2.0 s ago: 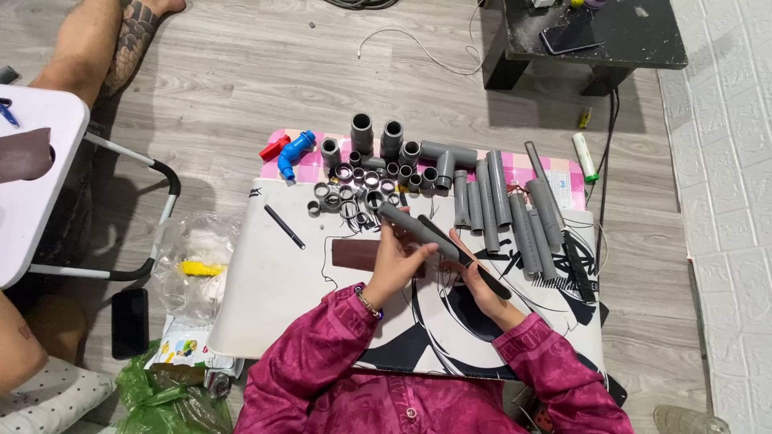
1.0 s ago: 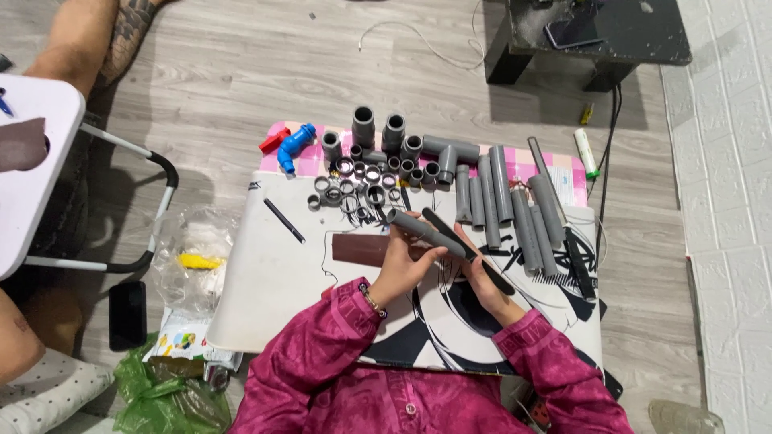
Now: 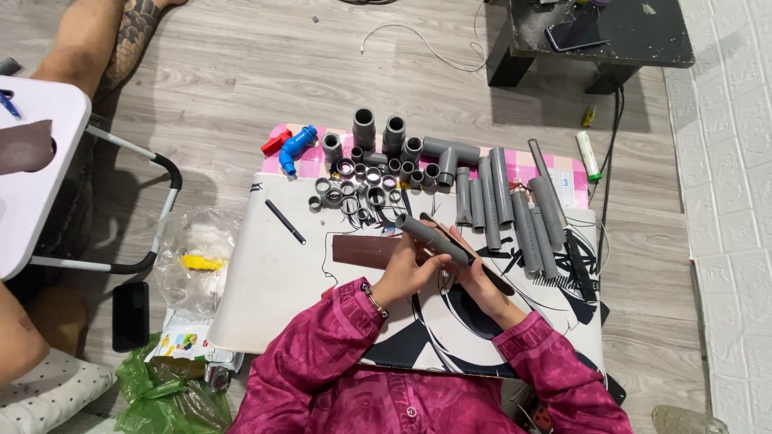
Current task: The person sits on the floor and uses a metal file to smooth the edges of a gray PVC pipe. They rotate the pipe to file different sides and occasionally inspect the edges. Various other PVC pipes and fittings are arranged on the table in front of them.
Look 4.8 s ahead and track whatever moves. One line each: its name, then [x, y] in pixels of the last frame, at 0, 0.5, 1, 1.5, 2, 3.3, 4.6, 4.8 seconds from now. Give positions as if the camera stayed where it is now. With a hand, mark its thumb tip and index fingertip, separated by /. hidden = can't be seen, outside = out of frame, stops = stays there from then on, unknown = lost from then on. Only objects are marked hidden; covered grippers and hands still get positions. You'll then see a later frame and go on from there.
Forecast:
gray PVC pipe with tapered end: [432, 239] [421, 231] [417, 226] [435, 238] [382, 202] [232, 253] [385, 183] [398, 186]
long flat black file: [468, 256] [468, 255] [470, 254] [472, 255] [483, 253] [619, 303] [550, 246] [529, 249]
left hand: [444, 255]/[432, 227] [438, 245]/[422, 223] [433, 241]/[417, 220] [450, 252]/[436, 231] [405, 214]/[378, 190] [251, 256]/[241, 272] [367, 152]/[403, 168] [393, 172]/[407, 166]
right hand: [482, 259]/[453, 225] [481, 263]/[453, 229] [485, 260]/[456, 226] [485, 260]/[453, 228] [501, 260]/[470, 220] [608, 292]/[603, 293] [530, 244]/[519, 205] [509, 256]/[498, 244]

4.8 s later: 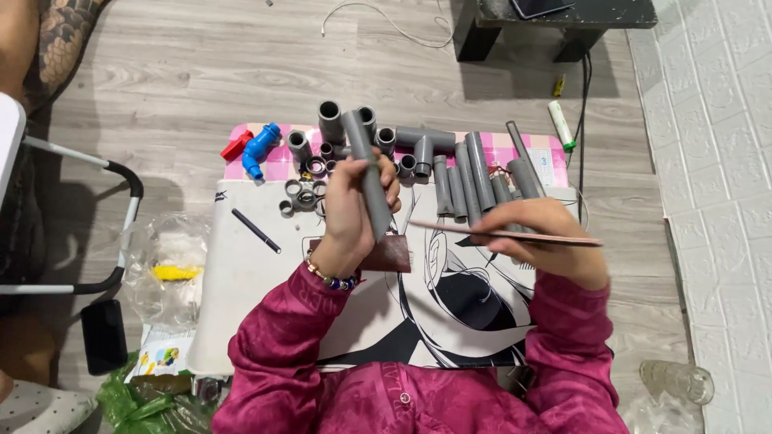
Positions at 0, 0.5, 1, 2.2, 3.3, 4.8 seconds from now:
gray PVC pipe with tapered end: [367, 174] [409, 184] [409, 178] [372, 225] [382, 236] [360, 222]
long flat black file: [507, 234] [490, 225] [493, 207] [461, 232] [462, 243] [466, 234]
left hand: [360, 159]/[374, 151] [413, 171]/[414, 161] [402, 163]/[413, 154] [389, 231]/[376, 214] [411, 245]/[390, 231] [385, 229]/[389, 208]
right hand: [487, 243]/[474, 231] [469, 242]/[468, 238] [474, 212]/[474, 212] [467, 229]/[452, 220] [452, 240]/[444, 220] [469, 232]/[458, 222]

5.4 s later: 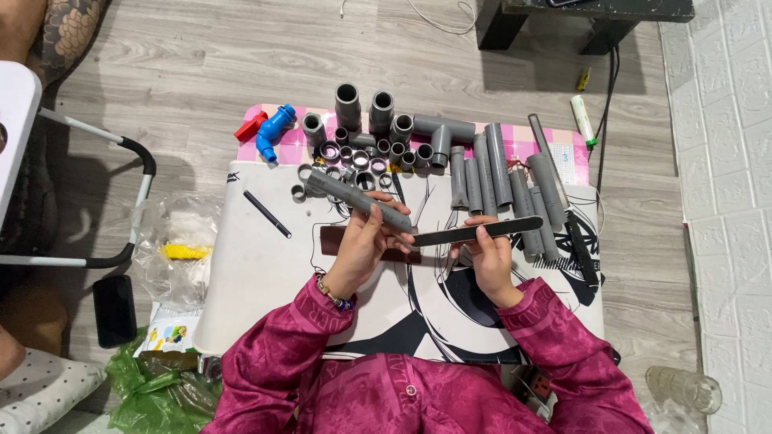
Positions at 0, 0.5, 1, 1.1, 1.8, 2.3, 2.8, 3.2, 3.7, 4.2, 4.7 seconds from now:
gray PVC pipe with tapered end: [359, 200] [378, 212] [396, 227] [395, 228] [397, 227] [380, 211] [389, 213] [387, 213] [394, 219] [389, 217] [379, 224]
long flat black file: [478, 231] [453, 246] [444, 262] [453, 254] [443, 264] [476, 247] [481, 235] [481, 235] [487, 236] [479, 249] [477, 254]
left hand: [372, 201]/[384, 197] [408, 231]/[404, 215] [420, 247]/[423, 235] [423, 247]/[424, 233] [421, 246]/[422, 234] [411, 231]/[403, 215] [424, 251]/[416, 222] [424, 249]/[416, 225] [431, 248]/[420, 224] [432, 242]/[417, 221] [430, 235]/[411, 221]
right hand: [483, 227]/[468, 223] [458, 244]/[453, 234] [457, 255]/[448, 250] [467, 245]/[458, 245] [459, 259]/[448, 254] [478, 242]/[471, 242] [479, 234]/[478, 229] [479, 231]/[478, 227] [476, 234]/[478, 232] [457, 248]/[466, 243] [460, 250]/[467, 248]

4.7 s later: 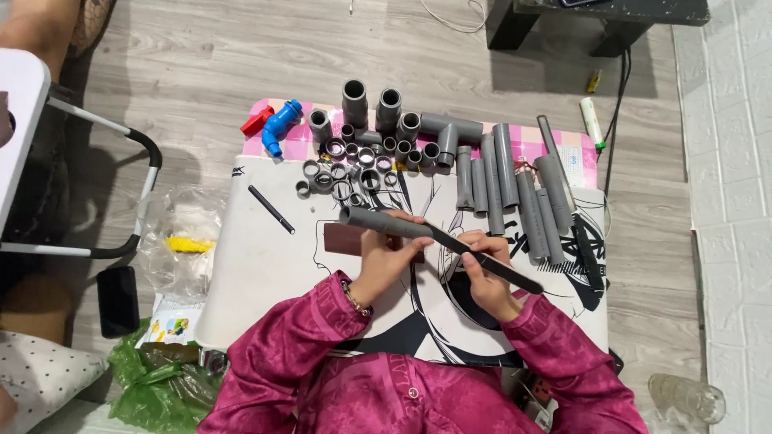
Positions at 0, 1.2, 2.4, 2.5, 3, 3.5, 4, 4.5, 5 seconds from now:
gray PVC pipe with tapered end: [386, 224] [382, 188] [392, 194] [391, 194] [386, 191] [388, 195] [390, 192] [384, 217] [378, 220]
long flat black file: [482, 257] [471, 246] [418, 286] [418, 285] [441, 282] [431, 285] [422, 287] [451, 280] [448, 265]
left hand: [437, 236]/[418, 222] [397, 207]/[393, 175] [404, 211]/[397, 183] [401, 209]/[395, 183] [402, 206]/[395, 182] [403, 212]/[394, 181] [404, 213]/[396, 180] [426, 233]/[411, 221] [406, 220]/[416, 207]
right hand: [466, 253]/[473, 251] [465, 242]/[452, 231] [437, 299]/[415, 298] [435, 296]/[416, 297] [447, 304]/[436, 302] [436, 295]/[428, 289] [424, 298]/[416, 295] [441, 283]/[442, 285] [449, 274]/[457, 263]

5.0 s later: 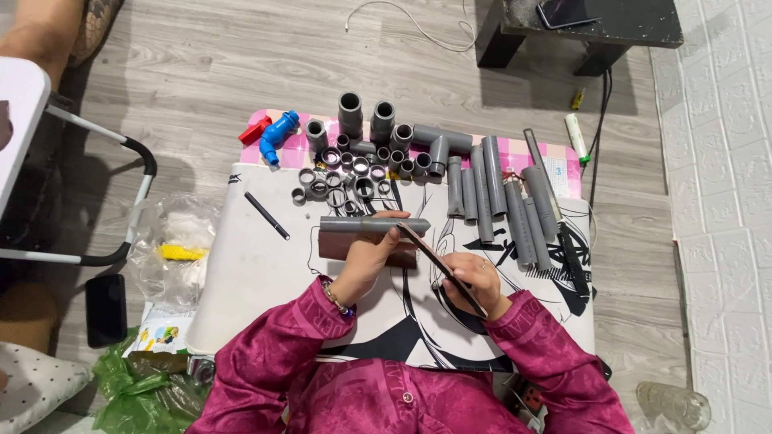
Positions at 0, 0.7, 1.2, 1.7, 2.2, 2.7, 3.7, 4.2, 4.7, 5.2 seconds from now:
gray PVC pipe with tapered end: [374, 225] [396, 237] [393, 238] [388, 237] [394, 240] [397, 242] [395, 250] [385, 237] [381, 255] [396, 276]
long flat black file: [442, 270] [452, 266] [445, 262] [471, 254] [459, 260] [456, 267] [458, 268] [480, 230] [457, 267] [457, 268]
left hand: [401, 225]/[411, 213] [420, 253]/[430, 243] [421, 249]/[427, 238] [419, 249]/[426, 239] [421, 253]/[427, 243] [425, 257]/[432, 247] [431, 260]/[434, 246] [418, 240]/[425, 233] [429, 251]/[416, 231] [437, 263]/[423, 252]
right hand: [443, 279]/[451, 268] [471, 261]/[461, 257] [458, 263]/[455, 259] [483, 248]/[476, 243] [473, 252]/[463, 246] [467, 258]/[457, 254] [473, 256]/[462, 252] [502, 231]/[496, 227] [446, 275]/[456, 273] [446, 274]/[454, 276]

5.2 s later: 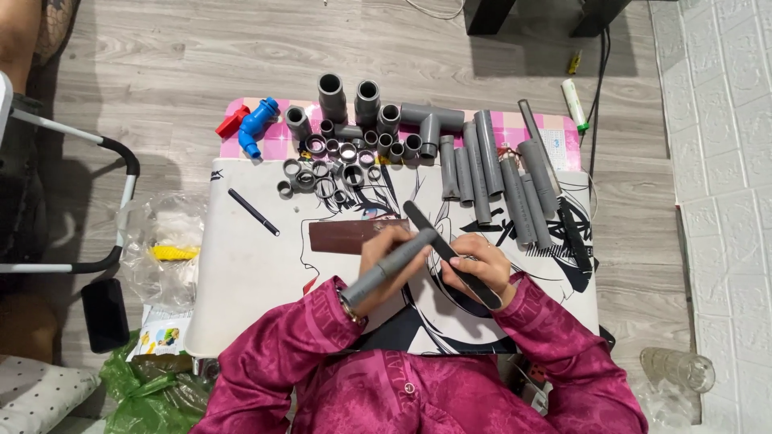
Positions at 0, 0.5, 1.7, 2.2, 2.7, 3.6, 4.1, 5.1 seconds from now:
gray PVC pipe with tapered end: [388, 266] [394, 260] [391, 233] [354, 208] [368, 218] [394, 242] [383, 238] [385, 253]
long flat black file: [451, 254] [465, 249] [445, 231] [485, 204] [476, 244] [490, 258] [488, 261] [476, 267]
left hand: [430, 250]/[415, 240] [431, 243]/[422, 239] [430, 243]/[412, 228] [389, 216]/[380, 207] [403, 228]/[391, 214] [428, 262]/[414, 244] [423, 251]/[406, 239] [434, 254]/[410, 245]
right hand: [440, 261]/[449, 264] [445, 246]/[457, 248] [458, 241]/[436, 206] [500, 222]/[487, 184] [485, 218]/[472, 221] [457, 266]/[463, 259] stops

